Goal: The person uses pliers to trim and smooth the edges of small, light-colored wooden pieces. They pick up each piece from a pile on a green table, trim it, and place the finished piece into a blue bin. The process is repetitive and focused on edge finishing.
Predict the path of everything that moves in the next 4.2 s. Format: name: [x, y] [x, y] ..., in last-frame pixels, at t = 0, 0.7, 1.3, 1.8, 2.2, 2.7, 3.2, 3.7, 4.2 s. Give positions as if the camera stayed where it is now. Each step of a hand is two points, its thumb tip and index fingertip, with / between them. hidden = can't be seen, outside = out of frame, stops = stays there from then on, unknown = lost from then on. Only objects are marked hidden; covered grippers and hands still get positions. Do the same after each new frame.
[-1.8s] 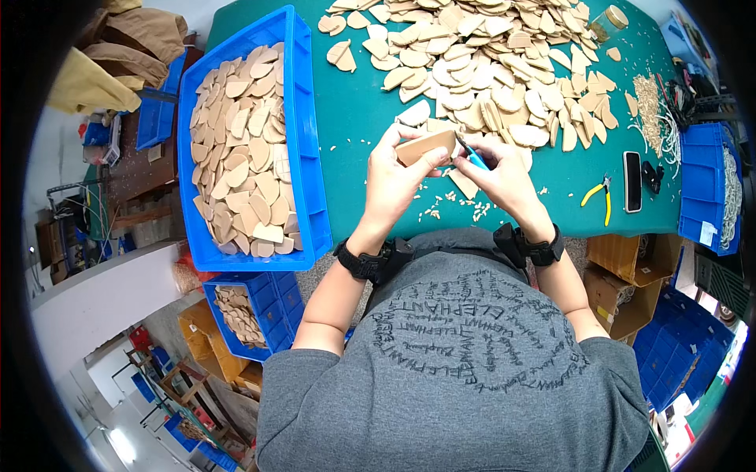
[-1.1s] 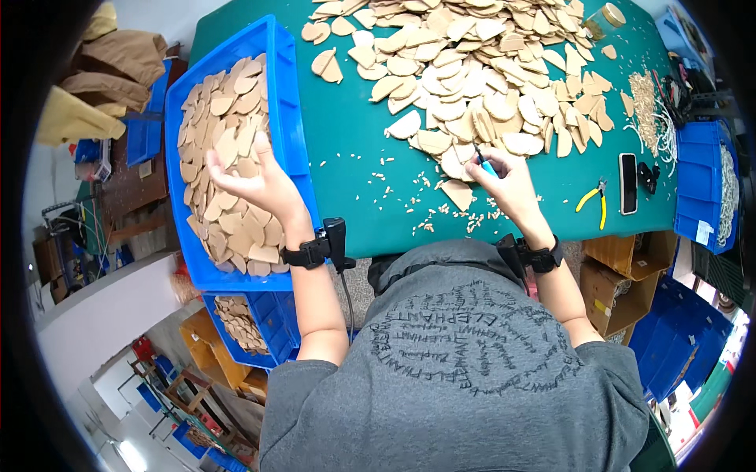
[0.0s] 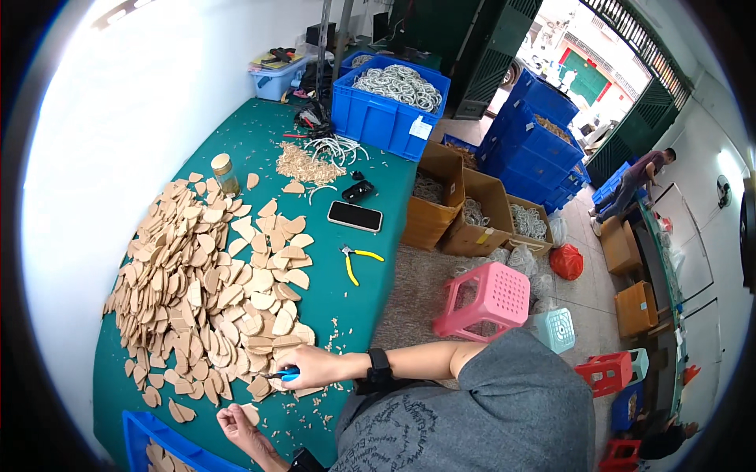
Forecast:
blue-handled cutting pliers: [283, 373] [277, 387] [272, 373] [274, 380] [276, 388] [276, 369] [279, 354] [274, 391] [273, 392]
half-round wooden piece: [249, 414] [261, 410] [254, 396] [258, 407] [261, 414] outside hidden hidden hidden
half-round wooden piece: hidden hidden hidden hidden hidden hidden [263, 383] [258, 420] [259, 424]
left hand: [228, 410]/[228, 407] [263, 413]/[248, 402] [259, 395]/[244, 385] [262, 406]/[244, 396] [267, 414]/[249, 405] outside [276, 388]/[255, 377] [257, 421]/[244, 412] [261, 425]/[246, 416]
right hand: [286, 385]/[283, 375] [280, 404]/[279, 395] [270, 388]/[270, 380] [272, 395]/[272, 387] [276, 401]/[275, 394] [275, 385]/[276, 380] [276, 369]/[279, 364] [273, 406]/[275, 400] [273, 407]/[274, 401]

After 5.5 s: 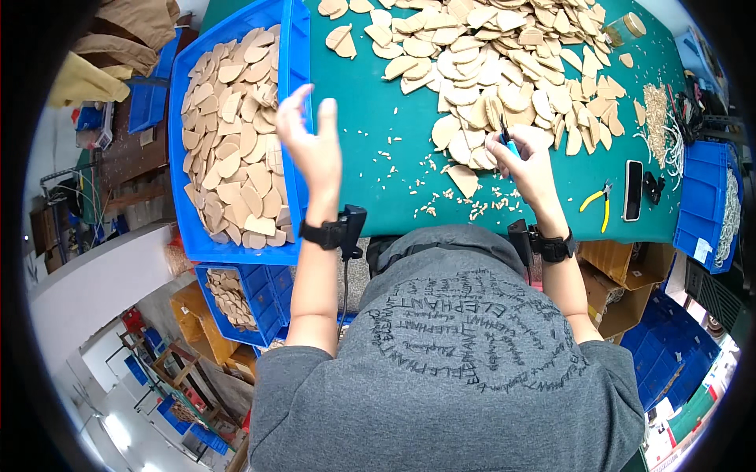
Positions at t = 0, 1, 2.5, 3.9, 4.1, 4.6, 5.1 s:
blue-handled cutting pliers: [508, 142] [476, 155] [536, 147] [476, 161] [476, 163] [518, 145] [529, 154]
half-round wooden piece: hidden hidden [473, 112] [437, 159] [436, 162] [288, 118] hidden
left hand: [333, 103]/[308, 91] [436, 144]/[423, 128] [481, 123]/[462, 114] [425, 164]/[448, 131] [425, 165]/[448, 133] [288, 120]/[258, 99] [464, 154]/[452, 138]
right hand: [489, 144]/[489, 146] [457, 160]/[456, 144] [517, 146]/[519, 146] [460, 171]/[465, 160] [462, 171]/[463, 161] [497, 146]/[499, 144] [513, 155]/[513, 156]

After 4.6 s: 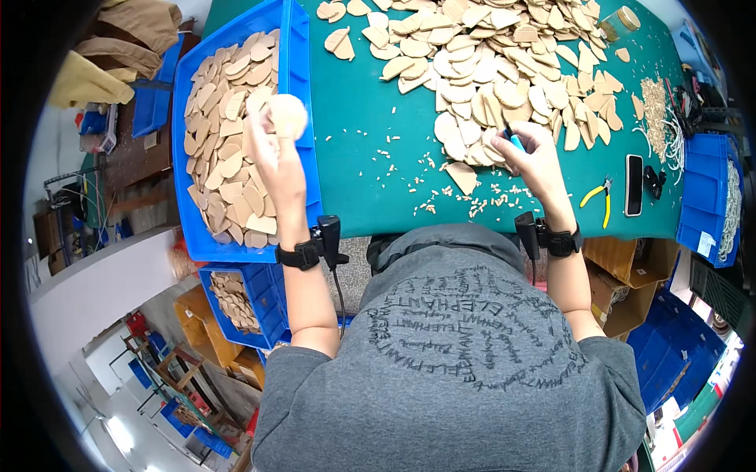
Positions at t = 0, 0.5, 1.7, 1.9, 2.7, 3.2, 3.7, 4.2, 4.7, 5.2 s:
blue-handled cutting pliers: [514, 139] [525, 148] [472, 159] [472, 158] [497, 144] [459, 143] [495, 137] [559, 145] [533, 148] [491, 154]
half-round wooden piece: hidden [448, 138] [428, 160] [429, 159] [368, 142] [408, 142] [296, 132] hidden hidden hidden
half-round wooden piece: hidden hidden hidden hidden hidden hidden hidden hidden [475, 113] [446, 148]
left hand: [287, 118]/[259, 99] [462, 152]/[450, 137] [445, 153]/[441, 141] [443, 153]/[437, 139] [377, 134]/[378, 125] [417, 140]/[419, 125] [298, 121]/[294, 111] [489, 113]/[481, 90] [467, 111]/[468, 117] [451, 139]/[450, 137]
right hand: [493, 140]/[495, 139] [509, 150]/[510, 151] [456, 170]/[460, 152] [456, 170]/[458, 151] [475, 148]/[475, 142] [450, 154]/[449, 129] [474, 137]/[482, 122] [542, 139]/[545, 135] [515, 147]/[518, 143] [475, 166]/[477, 155]

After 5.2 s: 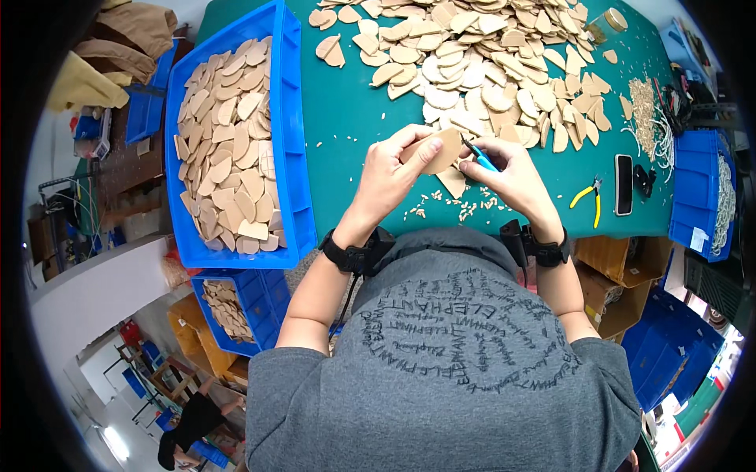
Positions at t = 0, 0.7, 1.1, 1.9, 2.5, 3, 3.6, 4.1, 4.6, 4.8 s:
blue-handled cutting pliers: [480, 157] [477, 159] [472, 152] [530, 150] [469, 158] [467, 159] [467, 159] [473, 153] [517, 142] [495, 155]
half-round wooden piece: [435, 151] [433, 156] [419, 157] hidden hidden hidden hidden hidden hidden hidden
left hand: [440, 142]/[439, 141] [440, 149]/[432, 142] [413, 147]/[408, 140] [472, 127]/[466, 122] [427, 150]/[420, 131] [433, 166]/[431, 134] [430, 166]/[429, 136] [410, 162]/[409, 133] [426, 134]/[410, 120] [438, 138]/[425, 134]
right hand: [464, 168]/[466, 158] [458, 167]/[460, 158] [455, 159]/[459, 157] [511, 149]/[512, 147] [452, 166]/[453, 159] [451, 167]/[450, 161] [449, 169]/[451, 160] [451, 157]/[455, 155] [498, 139]/[498, 141] [480, 158]/[482, 159]

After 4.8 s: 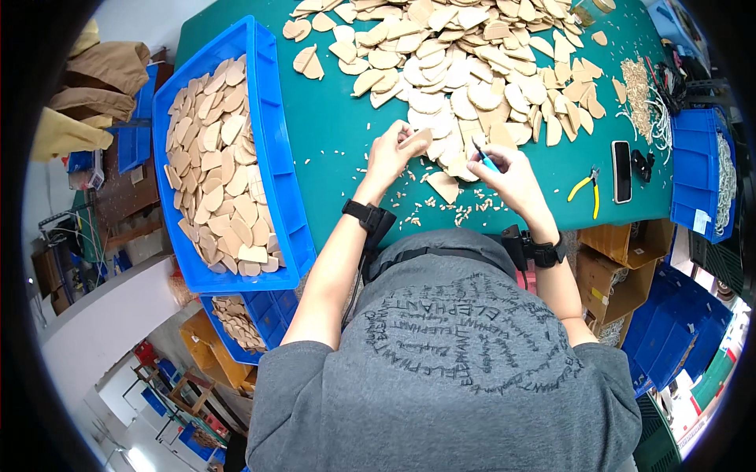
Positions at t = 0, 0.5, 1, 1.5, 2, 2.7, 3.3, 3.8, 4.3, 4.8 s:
blue-handled cutting pliers: [486, 159] [459, 165] [458, 167] [455, 168] [501, 143] [485, 155] [490, 171] [489, 172] [477, 170] [489, 183]
half-round wooden piece: [417, 142] [410, 162] [409, 168] [404, 170] hidden hidden hidden hidden hidden hidden
half-round wooden piece: hidden hidden hidden hidden hidden [430, 142] [449, 177] [449, 177] [432, 181] hidden
left hand: [427, 143]/[414, 140] [416, 160]/[415, 142] [419, 167]/[413, 147] [413, 167]/[408, 149] [355, 114]/[346, 106] [441, 148]/[435, 132] [465, 177]/[459, 166] [466, 182]/[457, 166] [445, 184]/[442, 172] [341, 122]/[325, 109]
right hand: [471, 165]/[473, 164] [443, 175]/[445, 168] [439, 174]/[441, 163] [436, 175]/[438, 166] [481, 144]/[483, 145] [473, 161]/[478, 158] [475, 185]/[474, 166] [476, 184]/[473, 170] [463, 183]/[461, 169] [471, 187]/[475, 182]

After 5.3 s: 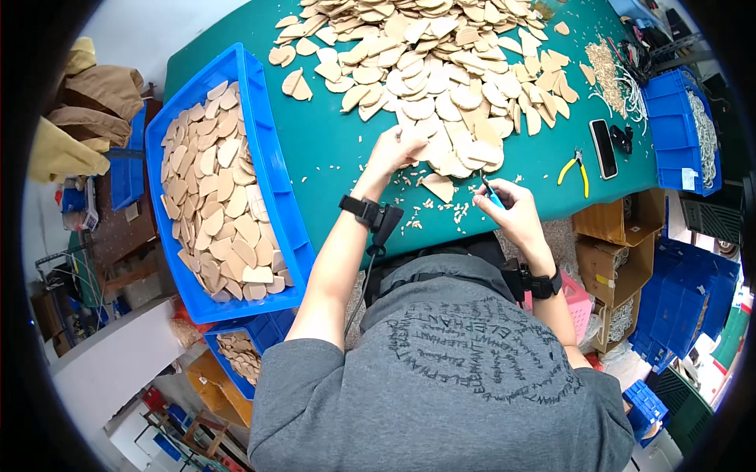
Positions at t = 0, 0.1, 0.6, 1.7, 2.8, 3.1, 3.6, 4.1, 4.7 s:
blue-handled cutting pliers: [491, 195] [479, 188] [480, 160] [505, 148] [482, 167] [485, 170] [482, 171] [509, 153] [491, 170]
half-round wooden piece: [415, 138] [424, 154] [438, 163] [292, 172] hidden hidden hidden hidden hidden
half-round wooden piece: hidden hidden hidden [413, 153] [447, 178] [449, 181] [443, 185] hidden hidden
half-round wooden piece: hidden hidden hidden hidden [423, 150] [423, 150] [423, 150] [423, 150] [437, 164]
left hand: [424, 140]/[417, 137] [423, 146]/[418, 138] [442, 163]/[434, 144] [292, 172]/[275, 163] [455, 175]/[444, 154] [459, 178]/[447, 159] [454, 182]/[444, 164] [333, 156]/[301, 152] [437, 162]/[430, 153]
right hand: [476, 199]/[480, 196] [464, 192]/[468, 188] [466, 171]/[463, 158] [487, 155]/[488, 155] [469, 180]/[465, 171] [473, 183]/[469, 170] [471, 185]/[466, 171] [492, 160]/[493, 158] [478, 180]/[477, 168]

